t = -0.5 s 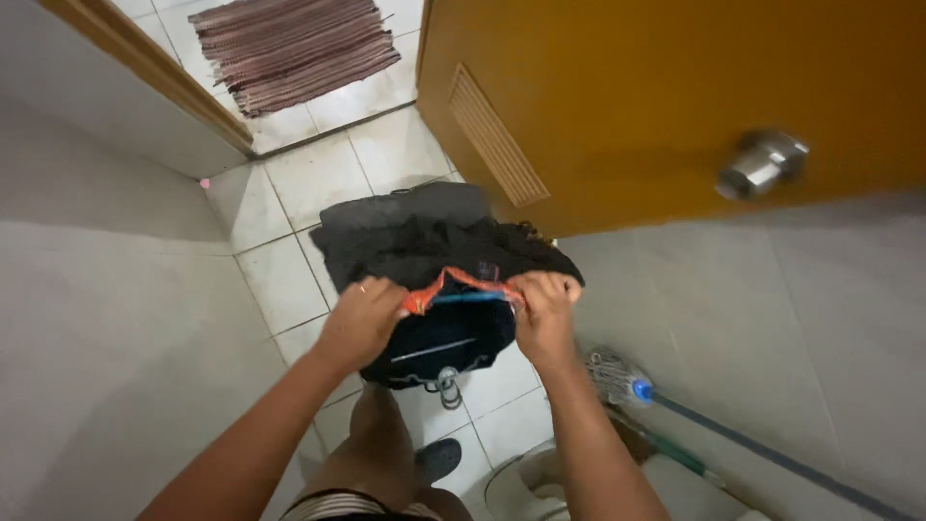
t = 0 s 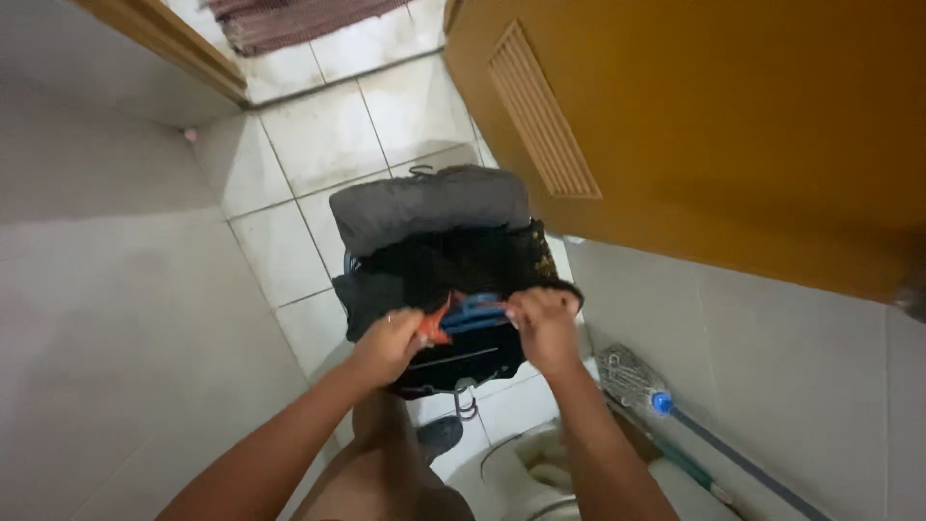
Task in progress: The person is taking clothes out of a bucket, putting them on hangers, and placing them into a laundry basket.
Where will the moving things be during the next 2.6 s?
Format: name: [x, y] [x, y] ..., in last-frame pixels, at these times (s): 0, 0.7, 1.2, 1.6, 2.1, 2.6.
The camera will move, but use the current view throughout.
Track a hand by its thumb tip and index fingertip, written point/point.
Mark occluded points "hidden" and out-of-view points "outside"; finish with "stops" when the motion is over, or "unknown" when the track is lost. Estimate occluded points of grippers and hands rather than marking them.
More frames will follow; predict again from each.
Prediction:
black shorts with orange floral waistband: [451, 278] [446, 287] [463, 288] [482, 297] [489, 261] [484, 259]
blue plastic hanger: [476, 313] [467, 282] [478, 279] [474, 280] [480, 210] [477, 209]
left hand: [425, 344]/[424, 336] [396, 321]/[391, 296] [402, 320]/[399, 294] [424, 314]/[423, 302] [431, 224]/[424, 223] [426, 237]/[411, 221]
right hand: [509, 310]/[511, 305] [539, 284]/[536, 271] [538, 274]/[538, 266] [542, 283]/[545, 274] [540, 229]/[549, 221] [537, 238]/[550, 214]

